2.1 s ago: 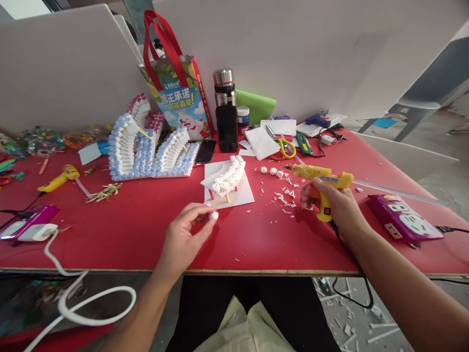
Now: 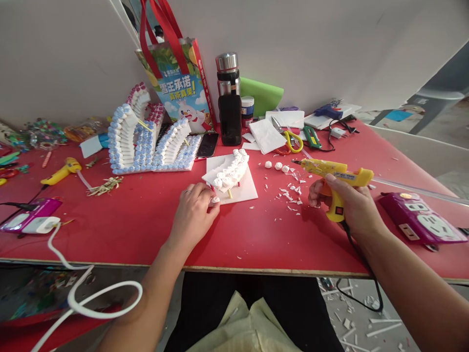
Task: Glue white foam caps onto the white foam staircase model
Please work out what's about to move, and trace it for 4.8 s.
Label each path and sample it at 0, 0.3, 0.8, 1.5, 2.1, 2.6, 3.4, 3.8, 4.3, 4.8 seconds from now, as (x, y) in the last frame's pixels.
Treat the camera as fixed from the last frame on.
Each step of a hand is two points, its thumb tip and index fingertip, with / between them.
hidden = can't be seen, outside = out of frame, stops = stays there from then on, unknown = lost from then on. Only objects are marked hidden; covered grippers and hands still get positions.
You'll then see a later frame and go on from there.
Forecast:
yellow hot glue gun: (338, 176) (337, 176) (338, 176) (337, 176) (337, 177) (345, 176) (343, 176) (343, 175) (345, 175) (352, 172)
left hand: (214, 200)/(215, 201) (214, 200)/(216, 201) (211, 203)/(216, 196) (214, 202)/(221, 199) (214, 203)/(221, 198) (211, 217)/(225, 212) (206, 211)/(220, 197) (205, 211)/(219, 196) (194, 211)/(206, 201) (265, 212)/(281, 209)
right hand: (325, 178)/(319, 191) (325, 177)/(320, 191) (326, 177)/(321, 190) (325, 177)/(320, 190) (325, 177)/(321, 190) (330, 175)/(324, 188) (329, 175)/(324, 188) (328, 175)/(323, 188) (331, 175)/(325, 189) (339, 169)/(328, 181)

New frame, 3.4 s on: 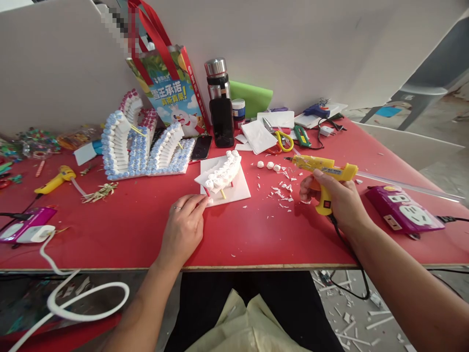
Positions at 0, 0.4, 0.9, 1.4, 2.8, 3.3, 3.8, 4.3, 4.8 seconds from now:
yellow hot glue gun: (327, 172) (326, 172) (328, 172) (335, 168) (309, 153) (311, 154) (314, 153) (307, 166) (308, 168)
white foam cap: (270, 165) (270, 165) (270, 165) (270, 165) (271, 178) (271, 180) (269, 176) (263, 170) (262, 169)
left hand: (199, 212)/(213, 198) (199, 212)/(212, 197) (187, 213)/(199, 203) (255, 211)/(270, 207) (267, 180)/(273, 173) (267, 181)/(272, 177) (272, 180)/(272, 169) (268, 174)/(262, 167) (267, 173)/(261, 165)
right hand: (313, 172)/(310, 185) (313, 172)/(309, 185) (315, 172)/(311, 185) (323, 166)/(315, 178) (300, 151)/(294, 168) (303, 152)/(296, 166) (305, 153)/(299, 163) (295, 167)/(299, 185) (296, 171)/(306, 189)

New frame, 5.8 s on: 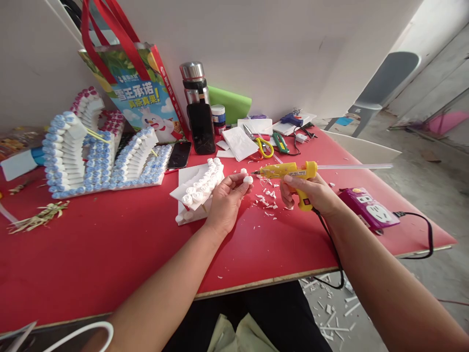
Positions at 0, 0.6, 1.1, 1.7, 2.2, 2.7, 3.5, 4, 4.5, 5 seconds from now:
yellow hot glue gun: (295, 175) (294, 176) (294, 177) (295, 176) (295, 177) (294, 176) (296, 176) (307, 163) (309, 162) (310, 160)
white foam cap: (248, 180) (247, 180) (247, 178) (247, 178) (248, 178) (247, 178) (247, 177) (240, 223) (189, 223) (197, 219)
left hand: (252, 183)/(246, 176) (252, 183)/(245, 176) (250, 182)/(244, 175) (249, 182)/(245, 175) (250, 182)/(244, 176) (249, 182)/(244, 176) (249, 181)/(244, 177) (242, 229)/(243, 222) (189, 232)/(191, 221) (199, 224)/(195, 221)
right hand: (284, 178)/(289, 196) (282, 181)/(290, 198) (282, 182)/(290, 198) (282, 180)/(290, 197) (281, 182)/(294, 199) (281, 182)/(295, 198) (284, 179)/(293, 197) (299, 161)/(297, 178) (301, 159)/(297, 170) (303, 158)/(298, 169)

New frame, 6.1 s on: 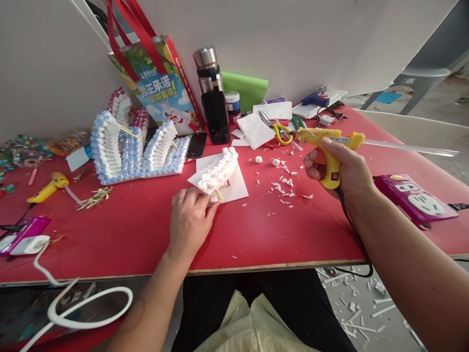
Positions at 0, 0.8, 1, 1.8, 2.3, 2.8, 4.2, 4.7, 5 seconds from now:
yellow hot glue gun: (332, 142) (330, 142) (329, 142) (330, 143) (332, 142) (332, 142) (347, 134) (342, 137) (337, 137)
white foam cap: (276, 162) (276, 162) (276, 162) (276, 162) (276, 162) (276, 162) (281, 158) (281, 170) (278, 173)
left hand: (215, 202)/(212, 200) (210, 204)/(215, 196) (210, 204)/(215, 197) (212, 206)/(215, 196) (209, 207)/(214, 198) (209, 208)/(215, 199) (279, 161)/(283, 163) (277, 173)/(283, 165) (272, 174)/(279, 171)
right hand: (322, 141)/(316, 156) (321, 142)/(315, 158) (320, 141)/(314, 157) (321, 142)/(315, 158) (324, 139)/(316, 155) (323, 140)/(316, 157) (338, 129)/(325, 148) (334, 131)/(324, 150) (330, 133)/(320, 150)

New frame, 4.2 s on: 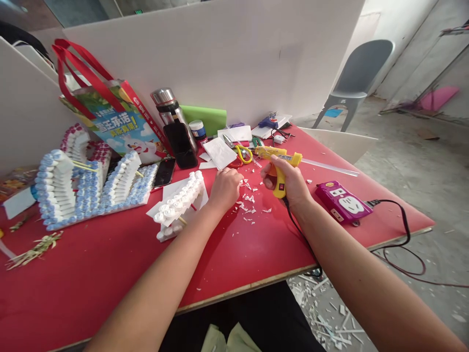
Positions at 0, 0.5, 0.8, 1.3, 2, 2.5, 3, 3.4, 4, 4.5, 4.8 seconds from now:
yellow hot glue gun: (281, 159) (278, 162) (275, 162) (270, 167) (274, 163) (272, 164) (274, 163) (273, 164) (267, 167) (255, 181) (253, 183)
white foam cap: (241, 181) (236, 194) (234, 198) (242, 211) (232, 208) (230, 206) stops
left hand: (241, 183)/(245, 184) (234, 197)/(239, 189) (230, 199)/(237, 194) (245, 211)/(249, 208) (230, 209)/(230, 216) (231, 204)/(233, 204) (223, 183)/(229, 186) (226, 190)/(232, 181) (225, 193)/(225, 187) (224, 187)/(222, 183) (224, 187)/(221, 183)
right hand: (273, 157)/(269, 171) (271, 158)/(268, 173) (269, 159)/(266, 173) (263, 165)/(262, 178) (266, 162)/(263, 175) (264, 163)/(262, 176) (266, 161)/(264, 175) (264, 162)/(263, 176) (259, 166)/(257, 179) (245, 183)/(251, 198) (241, 187)/(252, 203)

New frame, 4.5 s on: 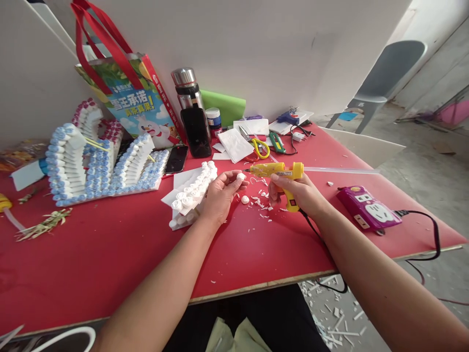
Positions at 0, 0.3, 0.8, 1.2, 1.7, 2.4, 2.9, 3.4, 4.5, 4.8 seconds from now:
right hand: (271, 176)/(275, 193) (267, 180)/(276, 198) (267, 181)/(282, 198) (267, 181)/(282, 200) (267, 181)/(282, 199) (267, 180)/(274, 196) (269, 179)/(270, 193) (269, 179)/(279, 197) stops

